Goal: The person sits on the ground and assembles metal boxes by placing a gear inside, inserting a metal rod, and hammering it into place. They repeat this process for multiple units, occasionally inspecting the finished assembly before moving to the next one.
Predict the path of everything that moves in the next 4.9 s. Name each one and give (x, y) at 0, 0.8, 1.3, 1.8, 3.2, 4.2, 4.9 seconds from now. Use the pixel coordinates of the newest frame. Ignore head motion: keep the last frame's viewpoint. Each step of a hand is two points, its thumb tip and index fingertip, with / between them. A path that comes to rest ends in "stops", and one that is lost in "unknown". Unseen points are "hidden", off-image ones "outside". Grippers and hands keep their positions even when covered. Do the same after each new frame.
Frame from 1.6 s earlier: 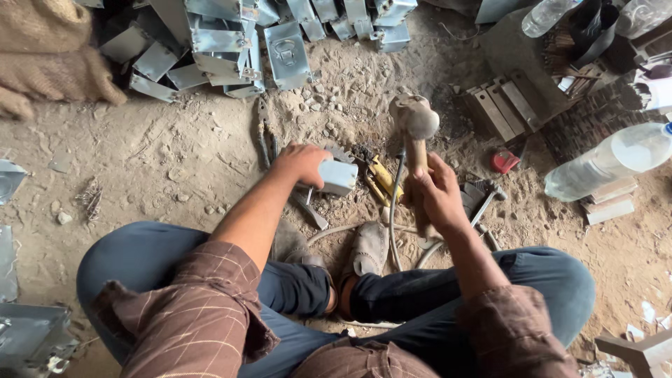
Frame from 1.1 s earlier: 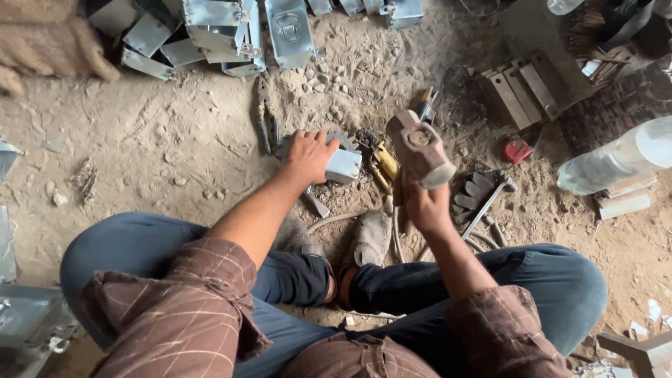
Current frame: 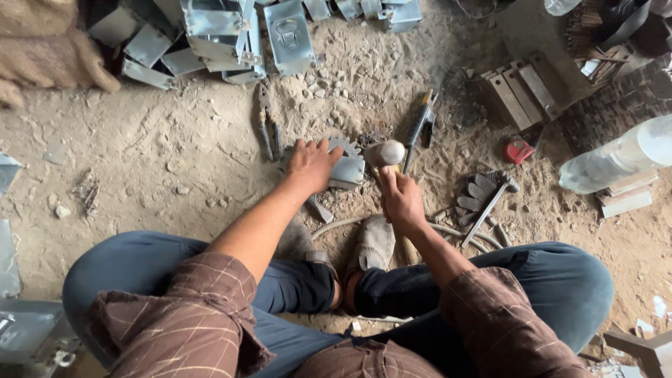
wooden-handled hammer: (394, 178) (393, 167) (393, 171) (396, 173) (435, 182) (413, 170) (416, 171)
metal box with welded tabs: (330, 167) (332, 165) (331, 162) (331, 161) (354, 129) (334, 153) (334, 159)
left hand: (316, 172)/(336, 146) (318, 168)/(336, 147) (318, 168)/(332, 148) (315, 171)/(334, 146) (355, 157)/(332, 126) (326, 147)/(321, 176) (353, 172)/(337, 142)
right hand: (387, 165)/(383, 190) (388, 157)/(382, 181) (384, 162)/(384, 186) (391, 166)/(384, 190) (437, 170)/(424, 196) (410, 160)/(402, 181) (413, 170)/(402, 178)

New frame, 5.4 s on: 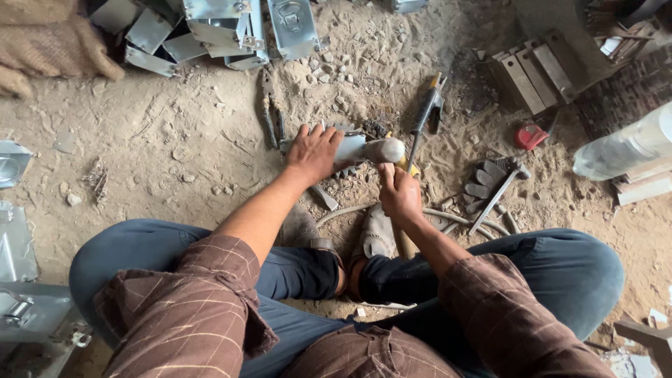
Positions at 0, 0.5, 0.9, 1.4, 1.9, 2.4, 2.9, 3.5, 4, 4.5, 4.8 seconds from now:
wooden-handled hammer: (388, 174) (399, 169) (392, 179) (393, 173) (390, 166) (400, 163) (401, 166) (403, 161) (401, 167) (402, 197) (395, 210)
metal box with welded tabs: (330, 150) (333, 148) (333, 148) (334, 150) (334, 153) (338, 154) (336, 157) (338, 156) (341, 152) (345, 156) (393, 175)
left hand: (337, 152)/(342, 125) (353, 165)/(340, 132) (353, 167)/(341, 130) (354, 165)/(342, 128) (352, 170)/(345, 134) (355, 174)/(348, 137) (350, 165)/(346, 138) (349, 170)/(348, 136) (347, 168)/(349, 136) (330, 141)/(348, 123) (364, 175)/(364, 132)
right hand: (387, 160)/(386, 179) (392, 159)/(390, 176) (386, 169)/(389, 184) (388, 167)/(388, 183) (388, 156)/(387, 174) (394, 152)/(390, 166) (395, 155)/(391, 174) (397, 152)/(391, 175) (397, 154)/(393, 180) (389, 197)/(403, 208) (398, 221)/(387, 201)

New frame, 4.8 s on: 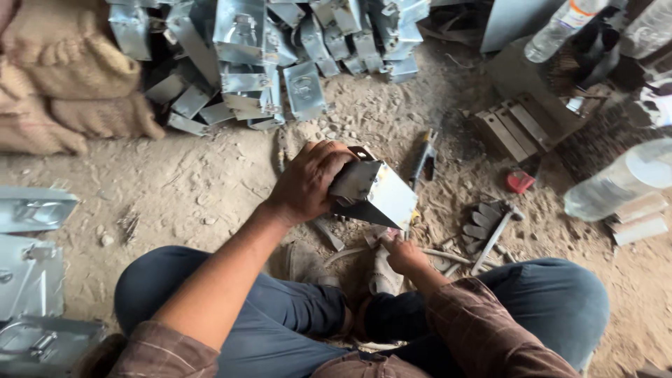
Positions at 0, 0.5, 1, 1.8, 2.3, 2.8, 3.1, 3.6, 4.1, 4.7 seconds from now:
wooden-handled hammer: (388, 244) (378, 242) (378, 250) hidden hidden (372, 242) (374, 241) (374, 180) (363, 204) (356, 214)
metal box with welded tabs: (372, 191) (344, 185) (328, 180) (338, 202) (337, 200) (318, 201) (318, 204) (316, 199) stops
left hand: (350, 193)/(348, 159) (313, 182)/(318, 153) (307, 159)/(312, 153) (333, 182)/(323, 184) (338, 225)/(350, 202) (325, 201)/(321, 184) (320, 227)/(324, 196) (316, 216)/(328, 181) (318, 212)/(324, 180) (312, 204)/(329, 179)
right hand: (392, 256)/(382, 238) (383, 265)/(371, 234) (364, 212)/(375, 210) (356, 203)/(357, 201) (353, 206)/(353, 209) (348, 229)/(365, 224) (370, 250)/(368, 229) (378, 191)/(381, 176) (367, 198)/(360, 218) (358, 205)/(357, 217)

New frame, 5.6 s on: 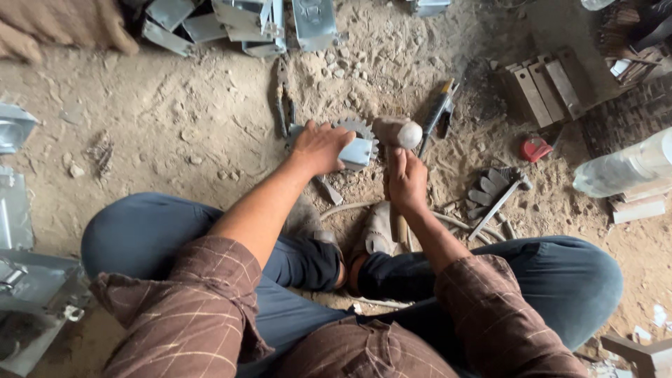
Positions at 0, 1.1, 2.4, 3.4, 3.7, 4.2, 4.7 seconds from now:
wooden-handled hammer: (398, 160) (403, 187) (397, 216) stops
metal box with welded tabs: (336, 148) (335, 156) (373, 147) (358, 126) (340, 130) (339, 130) (378, 108)
left hand: (337, 172)/(342, 146) (321, 160)/(344, 146) (347, 173)/(347, 131) (333, 139)/(335, 94) (309, 119)/(318, 115) (312, 114)/(321, 116) (352, 120)/(351, 100)
right hand: (397, 150)/(388, 168) (391, 184)/(396, 193) (422, 138)/(413, 134) (383, 162)/(385, 124) (380, 170)/(380, 136) (374, 171)/(384, 135) (425, 143)/(387, 140)

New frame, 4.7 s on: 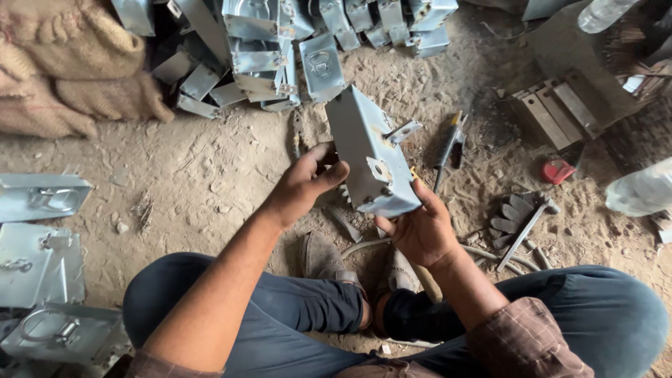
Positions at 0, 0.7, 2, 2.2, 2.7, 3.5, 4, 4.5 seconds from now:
metal box with welded tabs: (371, 152) (374, 152) (387, 141) (385, 143) (378, 163) (367, 175) (367, 178) (366, 172)
left hand: (340, 172)/(347, 146) (355, 169)/(370, 155) (326, 169)/(349, 161) (326, 160)/(349, 160) (377, 192)/(377, 164) (367, 197)/(375, 167) (366, 196)/(374, 170) (357, 183)/(356, 148)
right hand: (421, 180)/(386, 179) (409, 187)/(370, 193) (390, 205)/(382, 184) (396, 200)/(380, 185) (405, 192)/(370, 208) (393, 194)/(340, 205) (393, 193)/(337, 209) (400, 193)/(335, 210)

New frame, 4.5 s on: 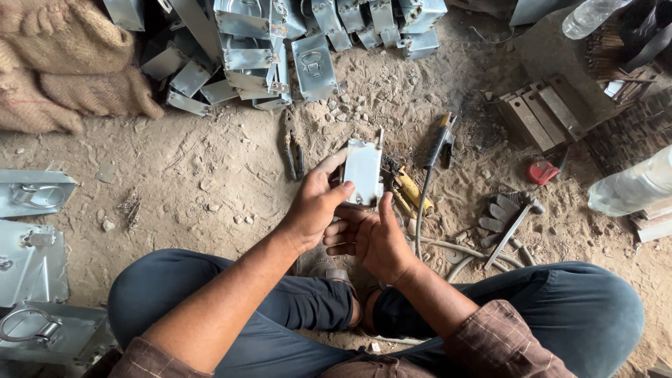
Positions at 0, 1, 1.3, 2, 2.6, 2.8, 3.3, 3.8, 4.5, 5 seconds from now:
wooden-handled hammer: hidden (388, 237) (403, 222) (392, 199) (387, 207) (388, 207) (378, 215) (394, 201) (377, 217) (393, 207)
metal box with welded tabs: (361, 172) (340, 157) (346, 160) (344, 161) (348, 162) stops
left hand: (352, 183)/(351, 149) (339, 170)/(331, 145) (346, 173)/(343, 153) (341, 169)/(341, 161) (345, 169)/(342, 158) (345, 166)/(343, 156) (347, 166)/(347, 158) (346, 169)/(347, 162) (345, 169)/(349, 166) (347, 165)/(352, 160)
right hand: (394, 193)/(330, 211) (378, 243)/(389, 250) (397, 223)/(399, 233) (393, 205)/(388, 227) (388, 211)/(386, 235) (390, 213)/(385, 238) (383, 214)/(382, 239) (404, 205)/(392, 230) (381, 218)/(379, 243) (393, 214)/(389, 233)

